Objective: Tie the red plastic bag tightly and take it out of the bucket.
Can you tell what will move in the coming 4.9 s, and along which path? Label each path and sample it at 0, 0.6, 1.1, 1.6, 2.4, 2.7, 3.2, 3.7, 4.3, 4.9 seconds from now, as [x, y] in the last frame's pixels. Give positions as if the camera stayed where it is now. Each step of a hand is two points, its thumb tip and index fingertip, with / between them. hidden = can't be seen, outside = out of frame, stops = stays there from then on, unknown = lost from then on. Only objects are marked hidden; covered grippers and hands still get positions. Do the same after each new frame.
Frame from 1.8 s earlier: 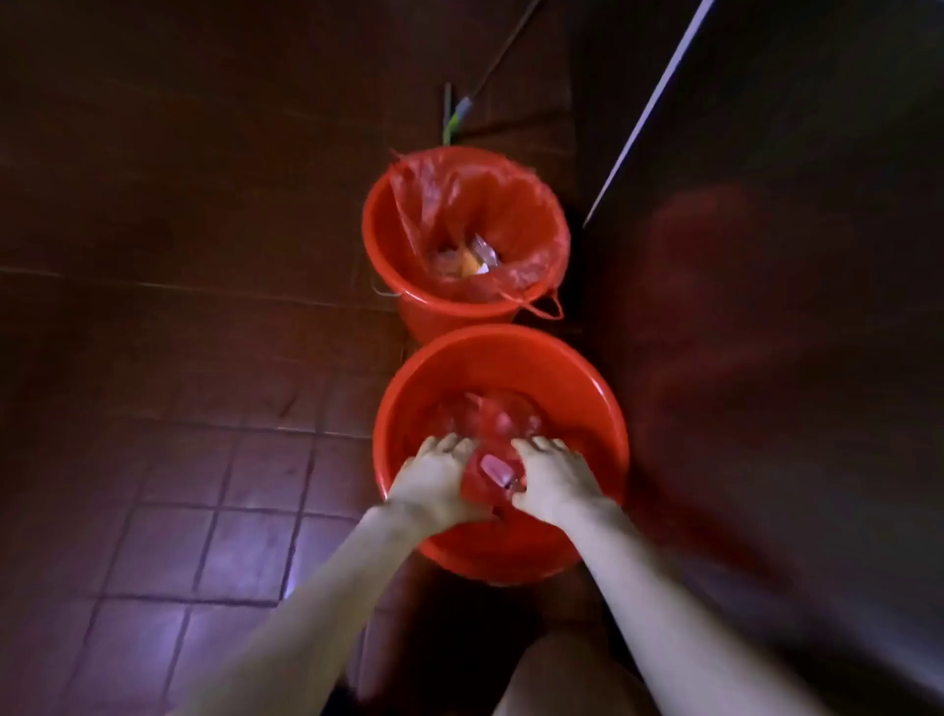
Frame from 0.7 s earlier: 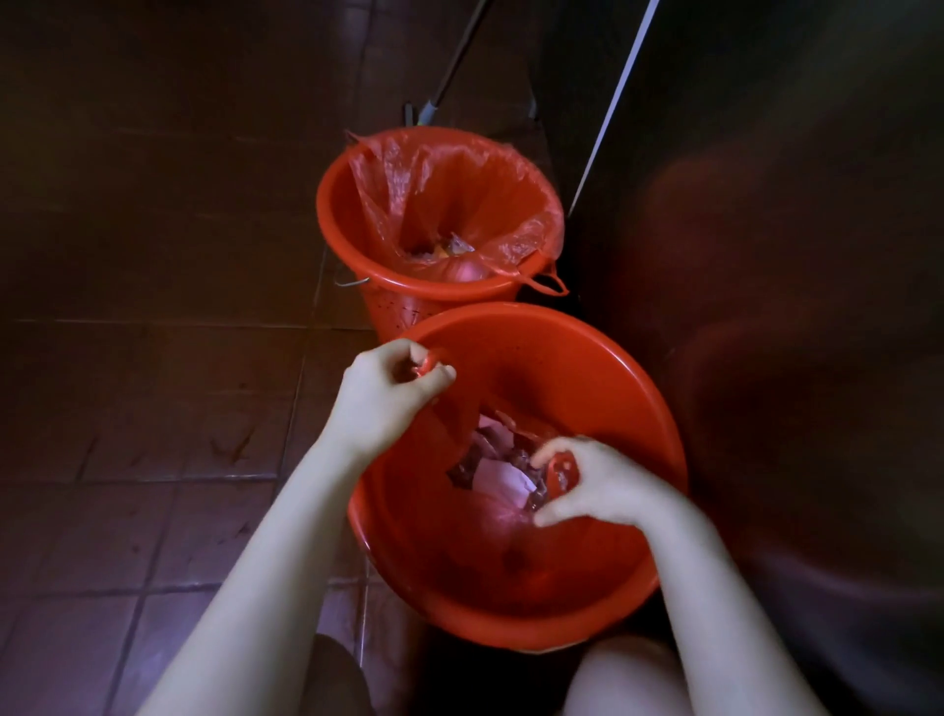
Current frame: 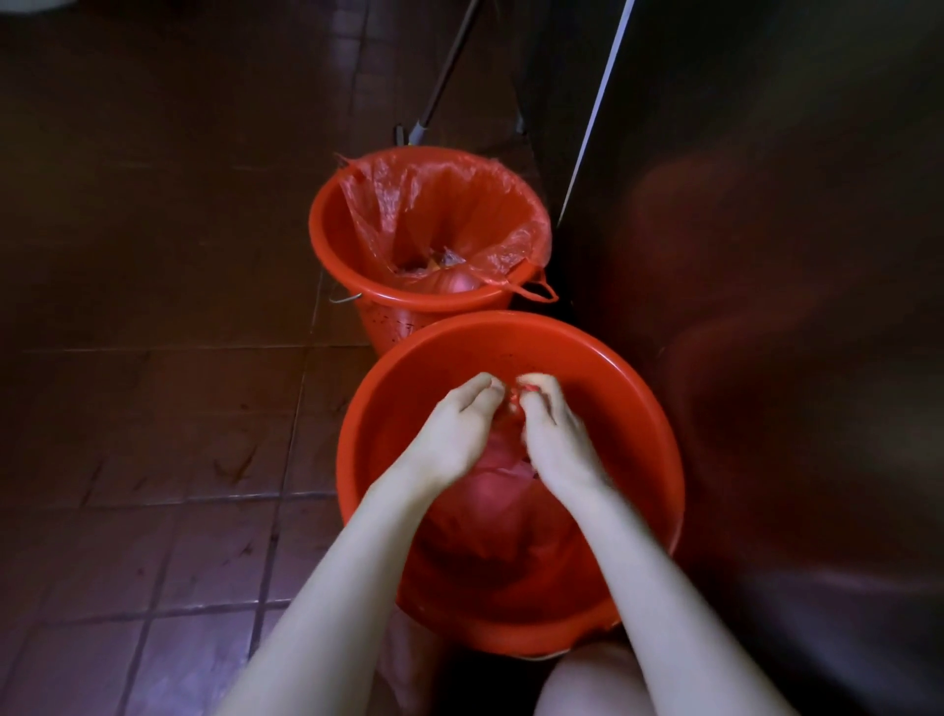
left hand: [497, 386]/[511, 408] [501, 401]/[498, 423] [508, 451]/[489, 445] [490, 405]/[465, 418] [505, 387]/[481, 407] [488, 393]/[475, 397] [499, 419]/[470, 427] [412, 434]/[395, 431] [459, 468]/[437, 459] [454, 455]/[440, 456]
right hand: [519, 386]/[507, 378] [502, 410]/[488, 423] [518, 452]/[518, 472] [477, 467]/[500, 434] [538, 389]/[537, 410] [535, 382]/[560, 426] [501, 457]/[540, 464] [532, 454]/[545, 474] [532, 467]/[552, 451] [545, 469]/[545, 473]

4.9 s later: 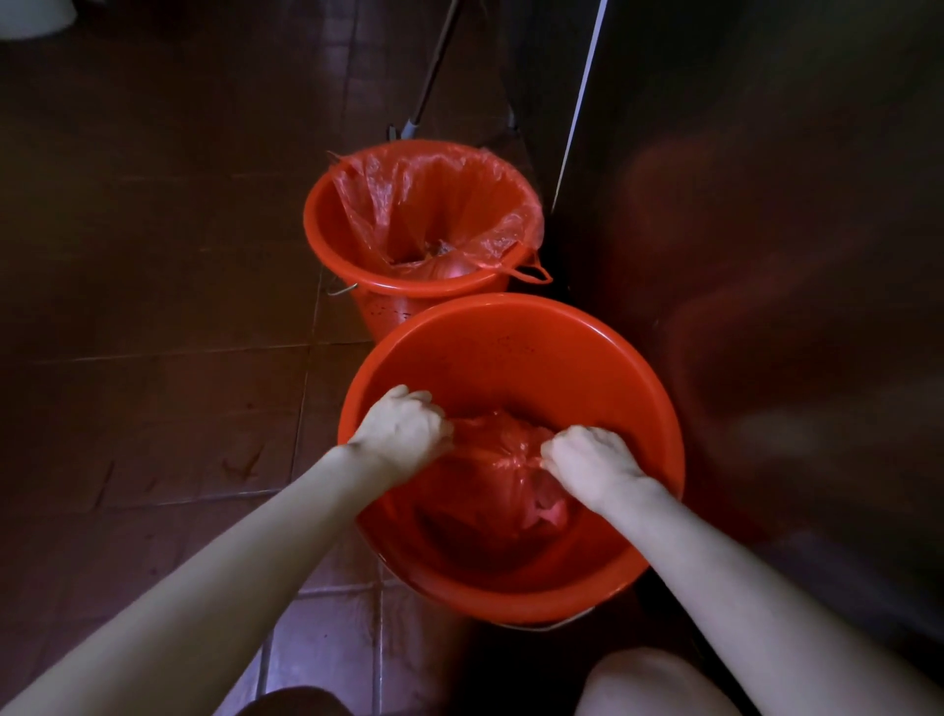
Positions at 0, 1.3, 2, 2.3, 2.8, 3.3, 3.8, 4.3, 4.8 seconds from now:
red plastic bag: [497, 477] [193, 338] stops
red plastic bag: [435, 219] [435, 219] [435, 219] [435, 219] [457, 360] [433, 402] [450, 406] [471, 431] [490, 447]
red bucket: [510, 459] [292, 481] [106, 353] [109, 333] stops
red bucket: [422, 232] [422, 232] [406, 243] [395, 258] [473, 476] stops
left hand: [454, 436]/[442, 438] [247, 639]/[213, 603] [220, 395]/[190, 400] [223, 358]/[195, 370] [378, 414]/[362, 417] [289, 463]/[275, 482] [249, 402]/[251, 408] [381, 271]/[383, 278] [432, 295]/[464, 299]
right hand: [547, 447]/[547, 452] [463, 421]/[454, 376] [407, 302]/[412, 266] [419, 320]/[415, 301] [515, 420]/[532, 442] [573, 337]/[599, 357] [575, 377]/[584, 369] [554, 276]/[537, 263] [500, 306]/[480, 282]

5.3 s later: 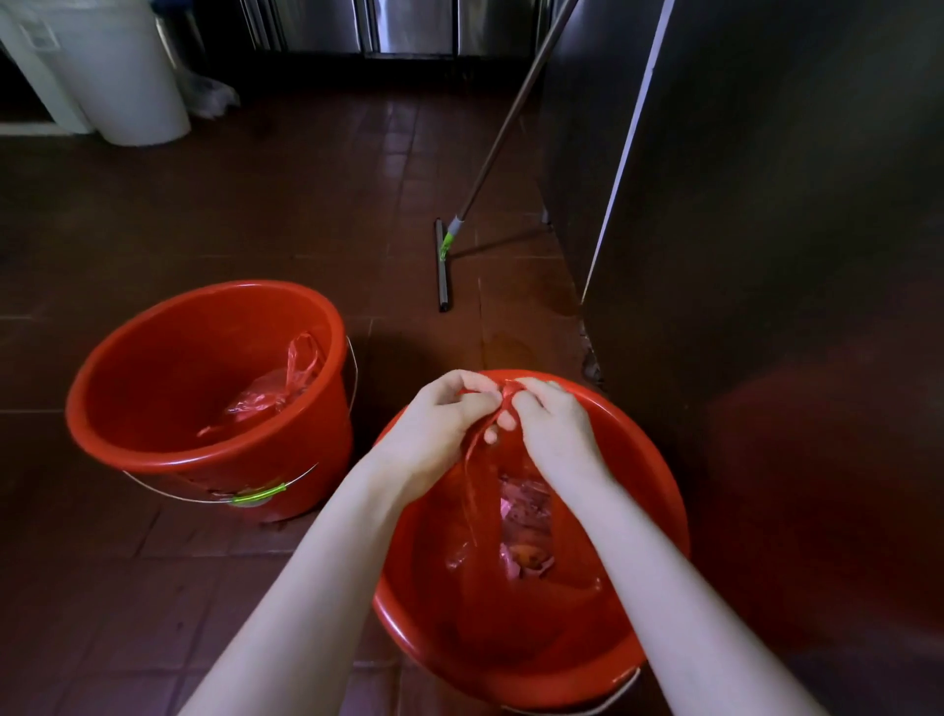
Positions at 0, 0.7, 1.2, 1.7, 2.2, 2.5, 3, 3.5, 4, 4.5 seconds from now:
red plastic bag: [524, 539] [518, 542] [520, 542] [521, 543] [520, 543] [509, 540] [506, 529] [515, 539] [512, 537] [507, 551]
left hand: [496, 396]/[501, 396] [510, 416]/[500, 421] [540, 464]/[505, 465] [528, 433]/[512, 458] [517, 456]/[489, 447] [484, 405]/[459, 420] [413, 383]/[402, 405] [490, 459]/[481, 441] [429, 445]/[402, 451] [429, 469]/[408, 476]
right hand: [516, 386]/[490, 392] [519, 369]/[486, 393] [519, 380]/[495, 405] [519, 387]/[510, 419] [512, 446]/[518, 443] [497, 420]/[491, 408] [552, 435]/[557, 440] [517, 389]/[524, 419] [510, 489]/[528, 473] [535, 503]/[537, 494]

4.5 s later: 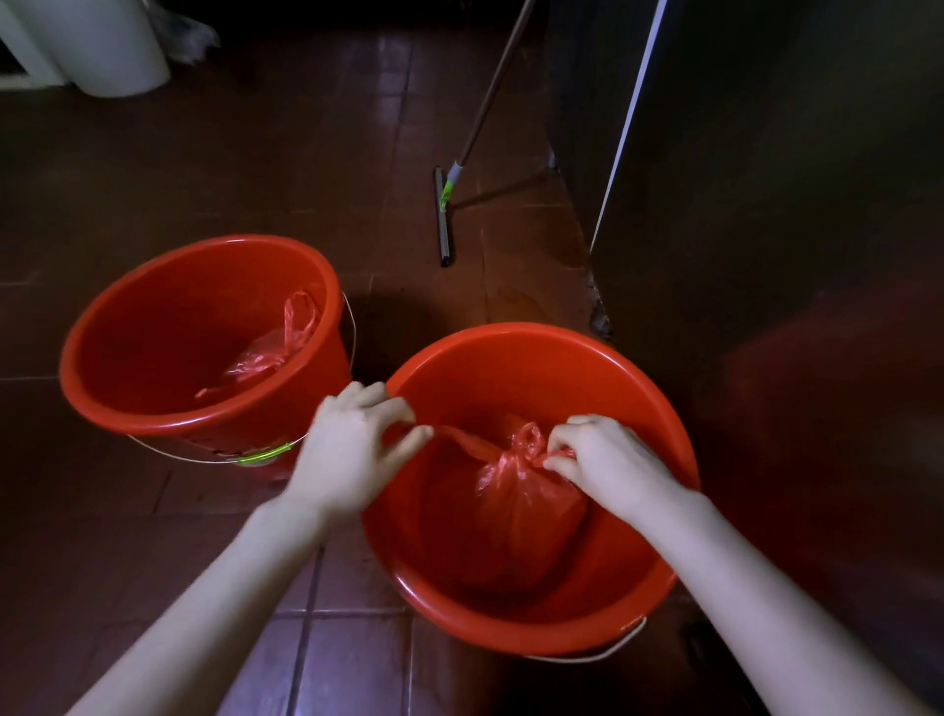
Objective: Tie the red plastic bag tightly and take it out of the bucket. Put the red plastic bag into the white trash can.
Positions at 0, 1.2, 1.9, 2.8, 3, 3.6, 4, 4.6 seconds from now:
red plastic bag: [265, 354] [265, 354] [265, 354] [265, 354] [303, 499] [216, 467] hidden hidden
red plastic bag: [512, 506] [500, 518] [532, 491] [516, 494] [519, 501] [519, 449] outside hidden
left hand: [430, 427]/[409, 433] [387, 553]/[397, 505] [340, 447]/[340, 427] [292, 502]/[298, 488] [318, 492]/[314, 447] [187, 418]/[200, 418] outside unknown
right hand: [541, 458]/[543, 449] [514, 504]/[504, 441] [548, 450]/[535, 427] [529, 452]/[514, 420] [525, 468]/[501, 441] [561, 403]/[550, 385] outside unknown

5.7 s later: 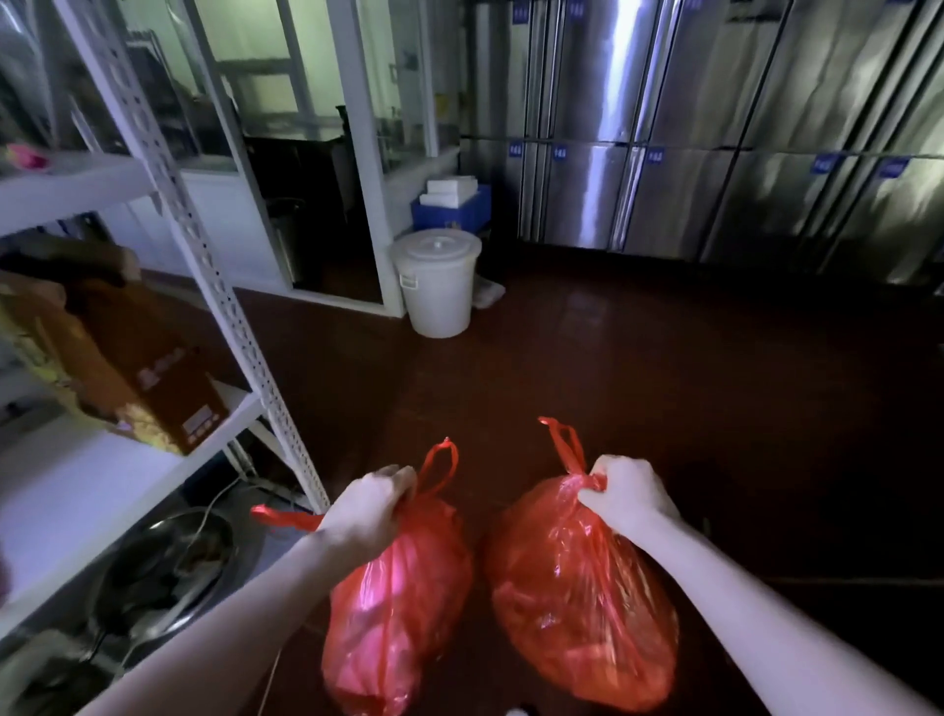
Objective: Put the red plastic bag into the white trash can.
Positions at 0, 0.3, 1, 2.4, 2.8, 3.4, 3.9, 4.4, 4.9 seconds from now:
red plastic bag: [395, 593] [434, 424] [468, 283] [497, 278] [496, 310] [492, 321] stops
red plastic bag: [583, 588] [563, 422] [545, 291] [522, 270] [523, 299] [519, 308] stops
left hand: [396, 508]/[406, 501] [435, 364]/[443, 360] [472, 242]/[475, 239] [497, 243]/[499, 244] [496, 275]/[497, 277] [497, 247]/[496, 247] [444, 236]/[439, 234] [435, 253]/[428, 250] [435, 252]/[428, 252]
right hand: [579, 487]/[590, 489] [571, 354]/[580, 354] [549, 235]/[553, 233] [525, 239]/[527, 240] [522, 273]/[524, 275] [506, 249]/[504, 250] [464, 226]/[461, 227] [435, 243]/[432, 243] [435, 244]/[434, 245]

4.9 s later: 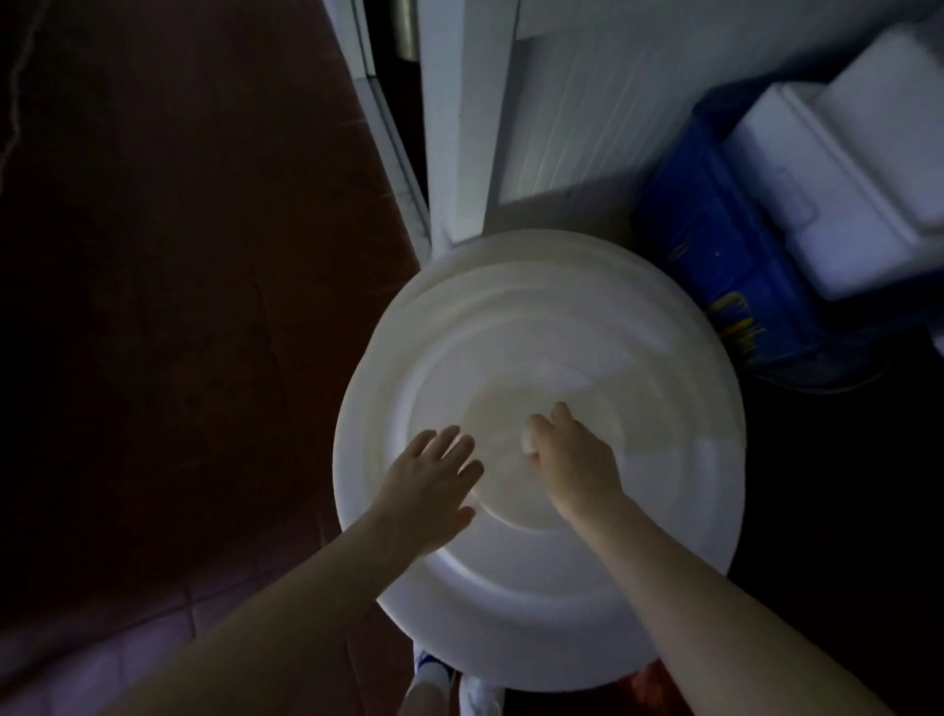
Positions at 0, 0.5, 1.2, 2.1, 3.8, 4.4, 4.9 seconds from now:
red plastic bag: [575, 576] [575, 576] [575, 576] [575, 576] hidden hidden [730, 656]
red plastic bag: [663, 631] [663, 631] [663, 631] [663, 631] [673, 630] [728, 679] outside
white round trash can lid: [537, 450] [402, 588] [294, 635] [332, 535] stops
left hand: [479, 502]/[480, 454] outside/[298, 697] outside [304, 659]/[303, 622] unknown
right hand: [534, 443]/[538, 431] [370, 613]/[372, 588] [231, 663]/[230, 659] [339, 605]/[343, 604] [680, 648]/[682, 618] [749, 708]/[756, 690] outside

